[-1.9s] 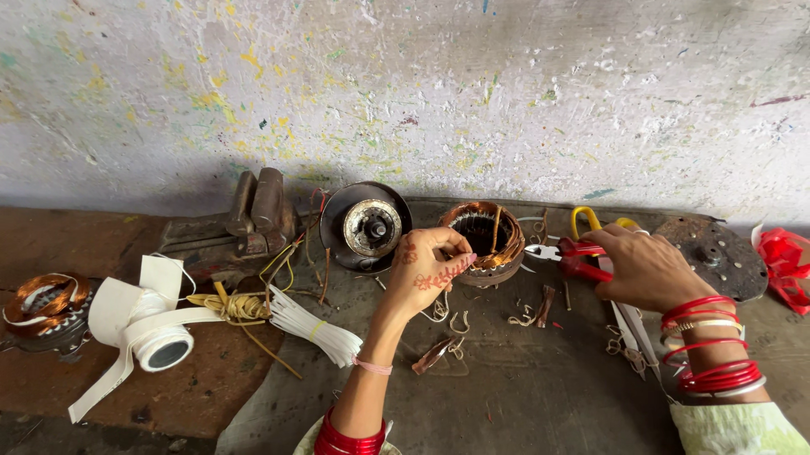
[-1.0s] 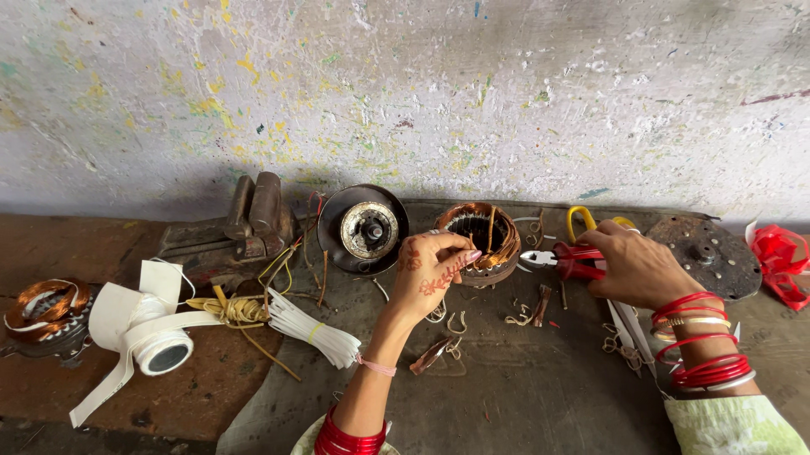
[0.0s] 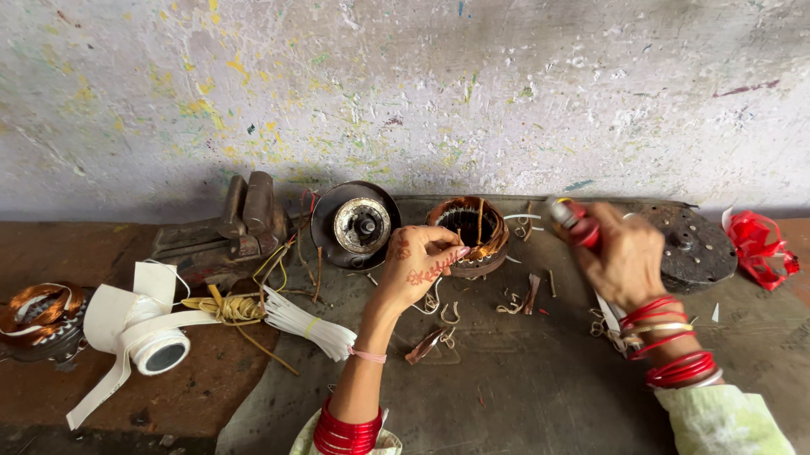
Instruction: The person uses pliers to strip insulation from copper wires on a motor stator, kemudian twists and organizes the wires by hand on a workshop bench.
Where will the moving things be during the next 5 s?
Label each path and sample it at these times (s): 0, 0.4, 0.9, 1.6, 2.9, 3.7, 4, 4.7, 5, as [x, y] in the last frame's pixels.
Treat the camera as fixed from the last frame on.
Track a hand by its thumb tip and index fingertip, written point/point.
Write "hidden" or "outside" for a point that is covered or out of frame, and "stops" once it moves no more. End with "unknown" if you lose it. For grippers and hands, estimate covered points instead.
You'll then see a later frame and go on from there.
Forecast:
red-handled pliers: [577, 225] [518, 262] stops
right hand: [576, 239]/[577, 213] [532, 275]/[525, 234] [532, 269]/[534, 225] [538, 267]/[533, 232] [538, 270]/[535, 234] stops

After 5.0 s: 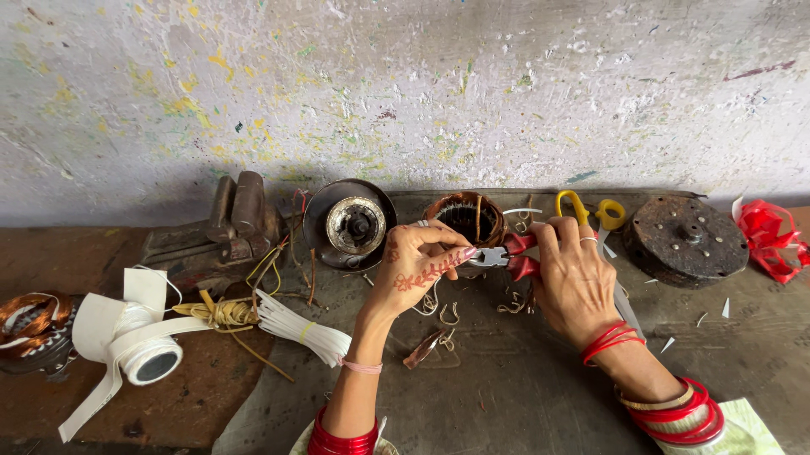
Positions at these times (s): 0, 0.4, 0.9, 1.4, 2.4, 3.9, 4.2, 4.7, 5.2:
left hand: [465, 254]/[468, 246] [465, 255]/[469, 240] [477, 258]/[478, 253] [478, 258]/[482, 251] [478, 258]/[486, 246] [479, 261]/[482, 253] stops

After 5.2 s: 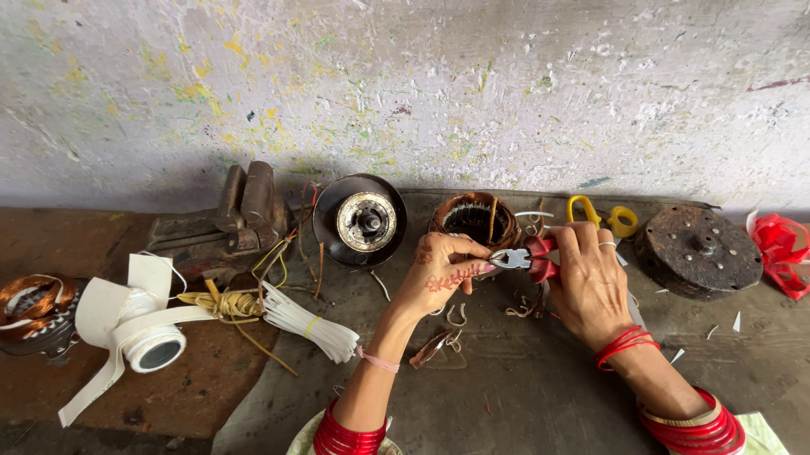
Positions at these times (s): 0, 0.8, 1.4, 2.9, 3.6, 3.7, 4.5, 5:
left hand: [488, 264]/[493, 257] [494, 268]/[498, 259] [495, 268]/[500, 258] [494, 267]/[501, 259] [494, 268]/[500, 260] [494, 268]/[499, 260] [477, 244]/[477, 238] [457, 275]/[465, 239]

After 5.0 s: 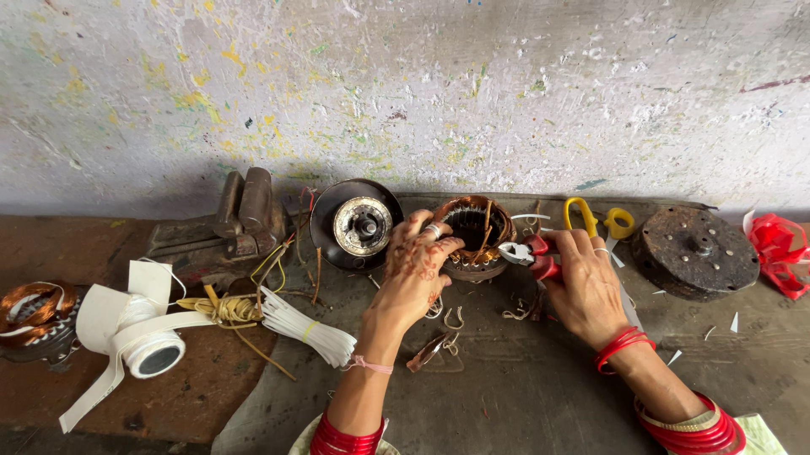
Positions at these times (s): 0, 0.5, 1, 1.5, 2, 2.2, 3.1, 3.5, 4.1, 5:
red-handled pliers: [540, 257] [544, 250] [566, 239] [550, 245] [545, 240] stops
left hand: [451, 278]/[459, 242] [470, 283]/[462, 245] [498, 240]/[487, 219] [513, 228]/[509, 227] [510, 225]/[505, 221] [513, 226]/[507, 222] [517, 227]/[509, 224] [515, 230]/[505, 226] stops
right hand: [545, 274]/[544, 233] [555, 272]/[554, 228] [572, 255]/[581, 226] [568, 263]/[565, 223] [560, 262]/[560, 219] stops

